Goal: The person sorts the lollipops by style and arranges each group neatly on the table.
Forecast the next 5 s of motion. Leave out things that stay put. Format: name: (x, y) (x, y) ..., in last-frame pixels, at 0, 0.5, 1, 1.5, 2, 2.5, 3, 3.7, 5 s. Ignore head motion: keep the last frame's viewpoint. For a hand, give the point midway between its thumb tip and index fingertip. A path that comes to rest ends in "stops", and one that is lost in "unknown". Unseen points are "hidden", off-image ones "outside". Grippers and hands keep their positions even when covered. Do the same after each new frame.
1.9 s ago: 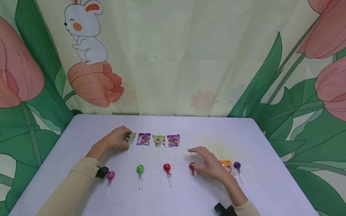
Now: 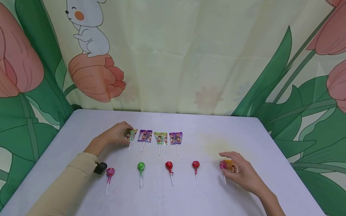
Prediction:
orange flat-packet lollipop: (231, 167) (231, 167) (233, 168) (232, 168) (231, 166) (230, 164) (229, 159) (223, 153) (205, 143)
right hand: (223, 164) (232, 167) (234, 169) (234, 168) (233, 166) (233, 166) (232, 161) (226, 154) (207, 145)

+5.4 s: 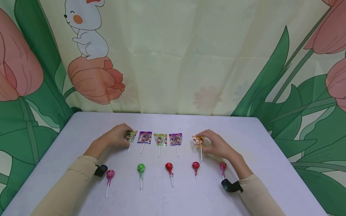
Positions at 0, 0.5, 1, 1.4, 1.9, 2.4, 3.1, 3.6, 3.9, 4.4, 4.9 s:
orange flat-packet lollipop: (198, 142) (193, 139) stops
pink round lollipop: (110, 175) (110, 175) (110, 175) (110, 175) (110, 175) (110, 175) (110, 175) (110, 175) (110, 174) (110, 173) (119, 163)
left hand: (132, 139) (132, 139) (132, 139) (132, 140) (128, 137) (127, 139) (116, 156) (115, 171) (115, 175) (115, 177) (123, 167)
right hand: (201, 144) (195, 141) (194, 140) (194, 141) (190, 143) (183, 150) (162, 162) (149, 167) (144, 171) (139, 170) (140, 170)

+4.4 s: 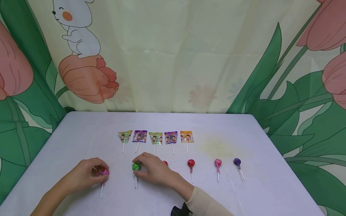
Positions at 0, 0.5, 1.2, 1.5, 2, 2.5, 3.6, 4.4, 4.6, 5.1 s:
pink round lollipop: (105, 173) (114, 162) (119, 157) stops
green round lollipop: (136, 167) (135, 167) (136, 167) (134, 161) (130, 157) stops
left hand: (109, 177) (118, 166) (123, 160) stops
right hand: (135, 169) (135, 168) (135, 168) (134, 164) (129, 159) (128, 158) (147, 155) (163, 163) (163, 165) (162, 166)

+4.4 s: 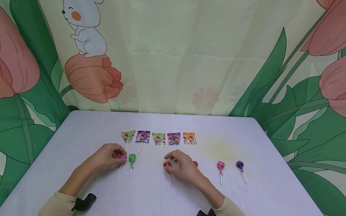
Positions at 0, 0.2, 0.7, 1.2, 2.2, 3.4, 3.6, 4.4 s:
red round lollipop: (167, 166) (167, 166) (166, 165) (163, 163) (143, 157) stops
right hand: (167, 164) (166, 166) (166, 167) (162, 164) (142, 158) (147, 157) (150, 157) (169, 159)

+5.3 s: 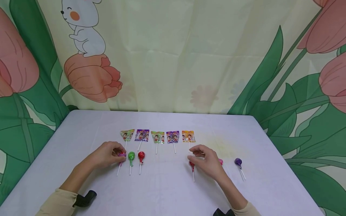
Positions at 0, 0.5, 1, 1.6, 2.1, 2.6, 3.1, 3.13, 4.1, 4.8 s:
red round lollipop: (192, 164) (193, 162) (193, 162) (192, 161) (188, 157) (179, 154) (166, 153) (165, 153) (152, 155) (151, 156)
right hand: (191, 155) (193, 161) (192, 163) (191, 162) (187, 158) (178, 156) (165, 154) (164, 154) (151, 156) (150, 156)

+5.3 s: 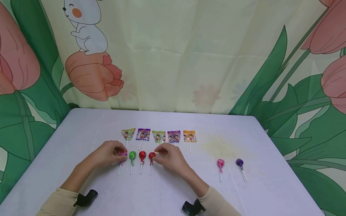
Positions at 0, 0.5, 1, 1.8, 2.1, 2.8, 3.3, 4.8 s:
right hand: (156, 156) (164, 160) (172, 160) (184, 162) (188, 163) (204, 160) (215, 158) (219, 161)

